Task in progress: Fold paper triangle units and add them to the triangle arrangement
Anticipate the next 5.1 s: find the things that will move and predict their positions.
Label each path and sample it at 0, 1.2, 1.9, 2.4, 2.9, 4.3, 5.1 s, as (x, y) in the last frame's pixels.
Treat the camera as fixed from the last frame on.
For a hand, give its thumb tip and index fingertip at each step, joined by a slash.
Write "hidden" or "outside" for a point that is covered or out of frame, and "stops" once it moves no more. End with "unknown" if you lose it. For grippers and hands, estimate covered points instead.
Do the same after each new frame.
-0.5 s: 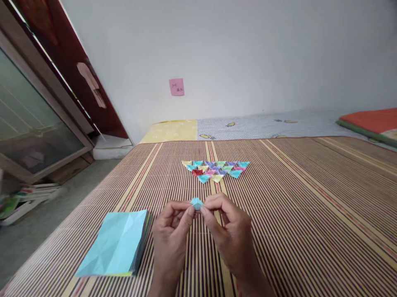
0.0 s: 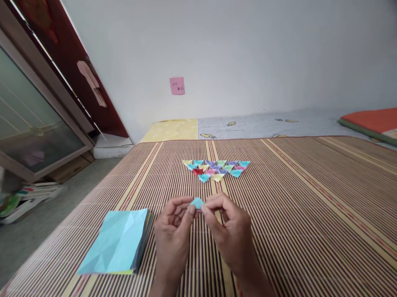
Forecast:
light blue folded paper triangle unit: (198, 203) (200, 207) (200, 219) (210, 224) (210, 220) (205, 212) (204, 209)
left hand: (195, 205)/(191, 200) (200, 207)/(202, 218) (200, 207)/(199, 222) (208, 216)/(207, 227) (209, 209)/(209, 222) (203, 210)/(203, 212) (199, 206)/(198, 208)
right hand: (205, 206)/(205, 213) (205, 207)/(206, 224) (202, 212)/(212, 230) (212, 213)/(224, 232) (214, 209)/(220, 229) (211, 210)/(205, 209) (214, 207)/(210, 215)

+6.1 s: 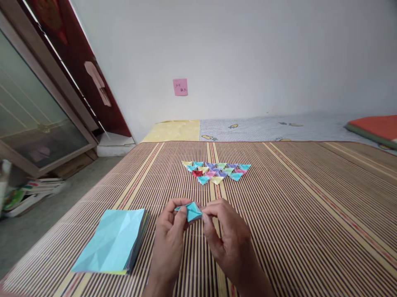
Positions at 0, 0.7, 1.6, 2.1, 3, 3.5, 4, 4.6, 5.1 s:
light blue folded paper triangle unit: (192, 212) (199, 214) (205, 212) (202, 214) (200, 215) (199, 218) (200, 219) (199, 216) (198, 216)
left hand: (187, 204)/(189, 203) (198, 209)/(198, 206) (191, 202)/(197, 197) (194, 204)/(207, 204) (195, 206)/(204, 202) (192, 206)/(203, 203) (189, 203)/(203, 200) (197, 207)/(202, 194) (193, 205)/(203, 195)
right hand: (208, 214)/(203, 221) (203, 214)/(198, 215) (208, 208)/(203, 212) (209, 210)/(203, 216) (205, 214)/(198, 214) (204, 218)/(195, 215) (216, 210)/(206, 213) (207, 216)/(199, 213) (209, 213)/(200, 214)

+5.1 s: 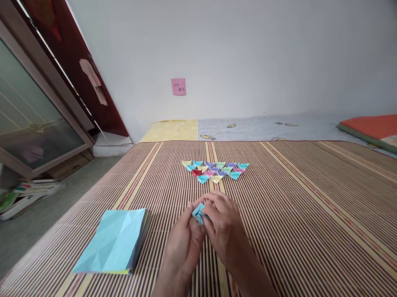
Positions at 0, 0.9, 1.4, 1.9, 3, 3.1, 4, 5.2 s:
light blue folded paper triangle unit: (199, 214) (206, 214) (205, 214) (205, 214) (205, 214) (204, 215) (201, 215) (227, 180)
left hand: (194, 203)/(203, 194) (199, 204)/(203, 199) (200, 204)/(207, 199) (200, 205)/(202, 199) (192, 201)/(204, 199) (192, 202)/(204, 199) (191, 202)/(203, 199) (189, 203)/(195, 196)
right hand: (209, 211)/(201, 212) (207, 213)/(203, 211) (211, 210)/(205, 214) (216, 207)/(211, 211) (218, 210)/(210, 211) (217, 210)/(208, 212) (211, 211)/(205, 210) (226, 176)/(227, 170)

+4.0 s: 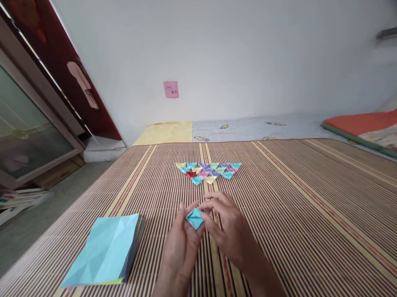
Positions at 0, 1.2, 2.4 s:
light blue folded paper triangle unit: (195, 218) (221, 181) (220, 181)
left hand: (185, 204)/(197, 201) (183, 206)/(189, 199) (185, 207)/(190, 200)
right hand: (204, 213)/(198, 213) (220, 177)/(221, 171) (218, 176)/(219, 171)

